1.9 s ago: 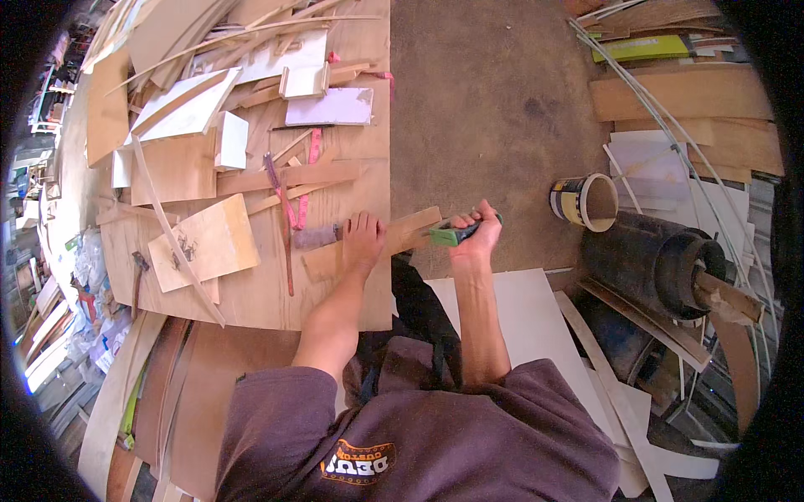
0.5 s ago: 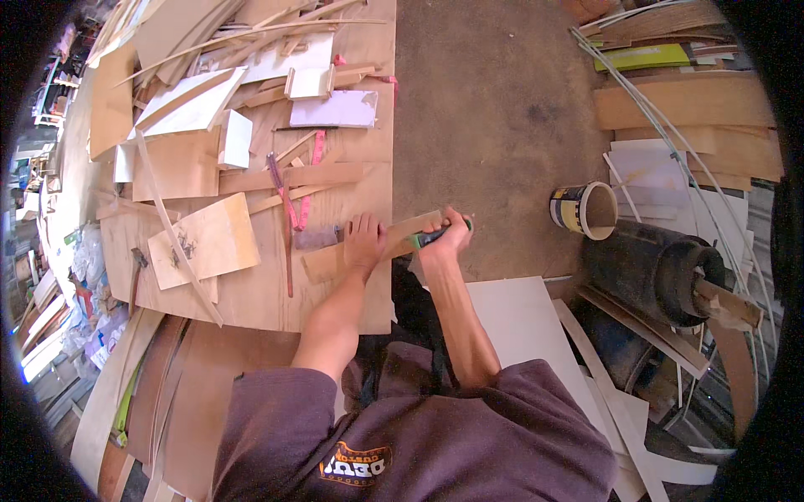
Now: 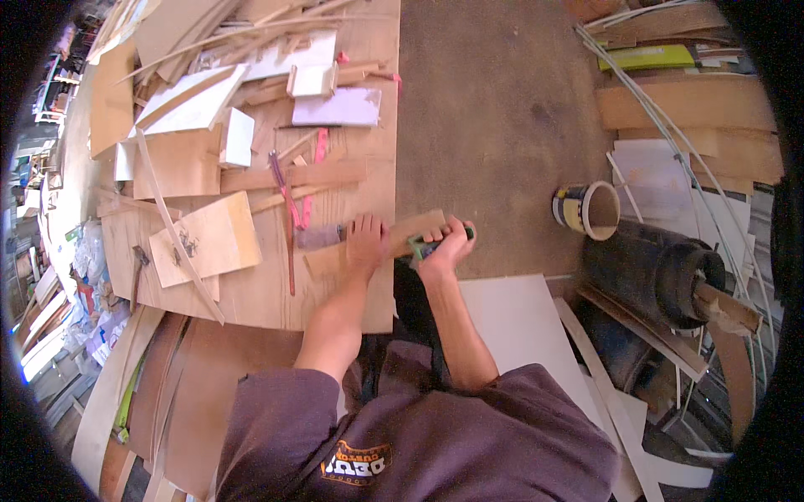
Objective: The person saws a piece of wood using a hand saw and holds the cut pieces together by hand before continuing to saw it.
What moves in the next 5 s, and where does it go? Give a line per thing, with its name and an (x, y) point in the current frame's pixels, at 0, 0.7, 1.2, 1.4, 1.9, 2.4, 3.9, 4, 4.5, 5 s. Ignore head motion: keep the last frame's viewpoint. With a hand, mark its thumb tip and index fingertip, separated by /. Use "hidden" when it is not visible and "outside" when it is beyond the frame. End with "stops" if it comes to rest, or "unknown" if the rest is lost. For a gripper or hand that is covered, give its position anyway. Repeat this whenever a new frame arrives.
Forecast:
green-handled hand saw: (420, 247) (425, 247) (429, 253) (437, 255) (426, 244) (434, 260) (425, 243) (433, 250) (423, 240) (430, 245)
right hand: (450, 219)/(464, 221) (454, 220)/(468, 222) (464, 213)/(474, 217) (472, 217)/(483, 215) (461, 216)/(466, 227) (467, 214)/(476, 217) (459, 203)/(467, 213) (463, 211)/(472, 221) (454, 203)/(465, 209) (464, 209)/(475, 214)

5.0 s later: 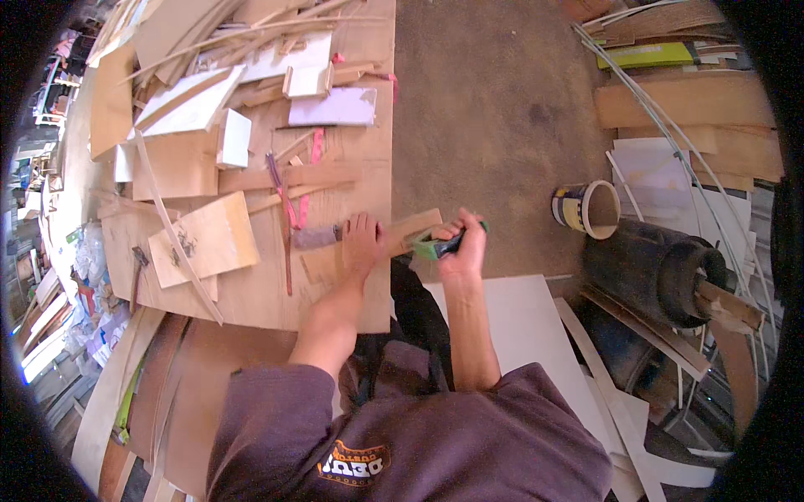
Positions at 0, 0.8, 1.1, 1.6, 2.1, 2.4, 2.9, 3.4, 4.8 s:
green-handled hand saw: (427, 247) (426, 243) (437, 247) (422, 240) (443, 249) (433, 243) (428, 244) (429, 248) (427, 242)
right hand: (462, 211)/(473, 216) (465, 202)/(467, 215) (477, 206)/(477, 217) (460, 205)/(460, 216) (493, 214)/(491, 228) (472, 211)/(472, 223) (467, 213)/(468, 229) stops

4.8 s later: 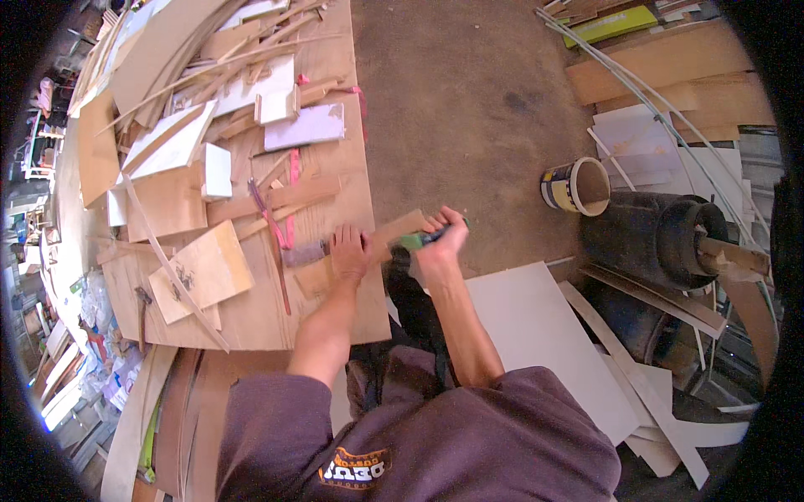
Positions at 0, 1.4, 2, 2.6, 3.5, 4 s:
green-handled hand saw: (410, 241) (473, 250) (494, 259) (436, 255) (405, 251) (404, 257)
left hand: (366, 240)/(359, 239) (380, 245)/(371, 233) (387, 244)/(381, 230) (376, 237)/(373, 221) (383, 229)/(378, 221) (374, 227)/(366, 226)
right hand: (450, 207)/(452, 222) (484, 255)/(500, 234) (504, 261)/(521, 234) (427, 260)/(437, 227) (399, 251)/(409, 228) (399, 247)/(407, 226)

